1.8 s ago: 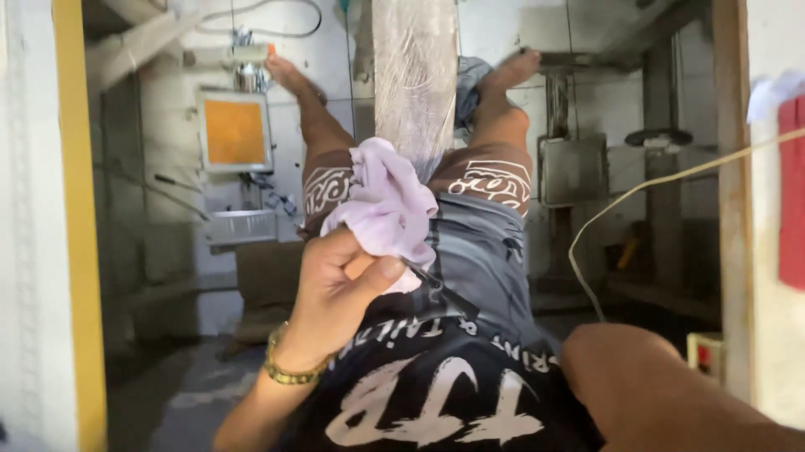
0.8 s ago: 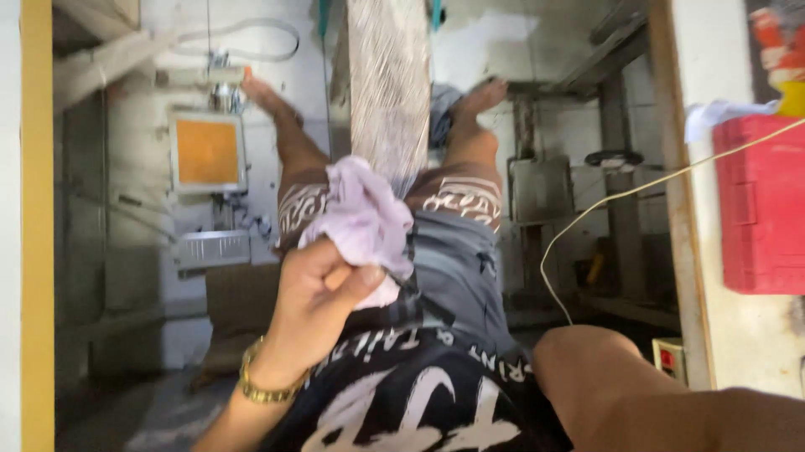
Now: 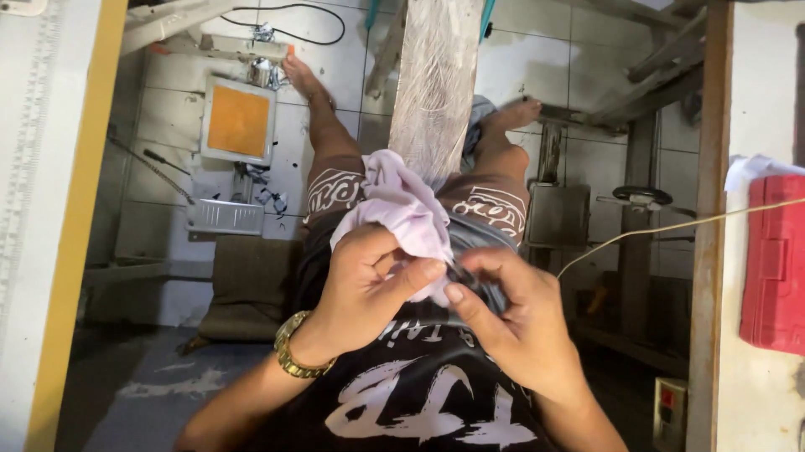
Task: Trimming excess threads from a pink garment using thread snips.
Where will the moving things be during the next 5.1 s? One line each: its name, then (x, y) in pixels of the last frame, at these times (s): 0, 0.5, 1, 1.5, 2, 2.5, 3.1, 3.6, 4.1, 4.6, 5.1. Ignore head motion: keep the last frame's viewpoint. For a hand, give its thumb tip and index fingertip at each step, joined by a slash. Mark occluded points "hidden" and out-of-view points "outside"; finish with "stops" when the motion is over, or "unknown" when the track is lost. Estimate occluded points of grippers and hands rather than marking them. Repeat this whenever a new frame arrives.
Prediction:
pink garment: (402, 216) (404, 221) (403, 229) (402, 233) (404, 233) (404, 230) (408, 223) (406, 230) (407, 226) stops
black thread snips: (463, 276) (465, 288) (465, 314) (460, 320) (468, 323) (471, 317) (456, 312) (454, 321) (463, 320) (458, 311) (461, 307)
left hand: (438, 267)/(441, 253) (440, 279)/(439, 274) (445, 299)/(434, 294) (440, 312)/(438, 295) (443, 305)/(449, 316) (440, 296)/(442, 304) (438, 298)/(451, 273) (425, 322)/(435, 289) (442, 310)/(438, 314) (441, 293)/(432, 299) (451, 292)/(436, 305)
right hand: (450, 289)/(458, 274) (480, 285)/(448, 299) (471, 313)/(455, 333) (463, 314)/(458, 341) (471, 303)/(455, 343) (473, 293)/(458, 339) (462, 302)/(447, 332) (462, 320)/(447, 344) (477, 302)/(435, 342) (481, 295)/(434, 327) (484, 281)/(433, 315)

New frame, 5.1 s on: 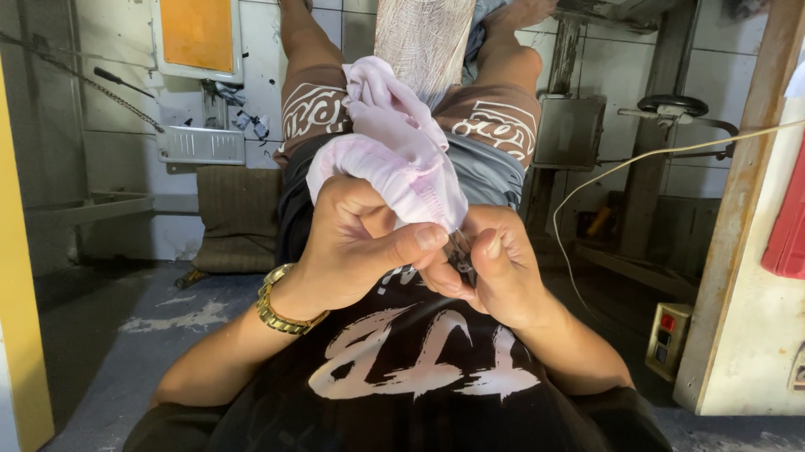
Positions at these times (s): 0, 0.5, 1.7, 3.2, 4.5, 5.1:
black thread snips: (460, 256) (465, 262) (458, 263) (465, 259) (474, 266) (473, 269)
left hand: (449, 240)/(430, 254) (449, 238)/(428, 253) (424, 219)/(379, 257) (440, 239)/(430, 244) (452, 251)/(451, 269) (449, 255)/(440, 247)
right hand: (491, 226)/(427, 264) (471, 252)/(447, 273) (473, 255)/(432, 285) (477, 241)/(435, 274) (490, 258)/(455, 294) (487, 257)/(451, 284)

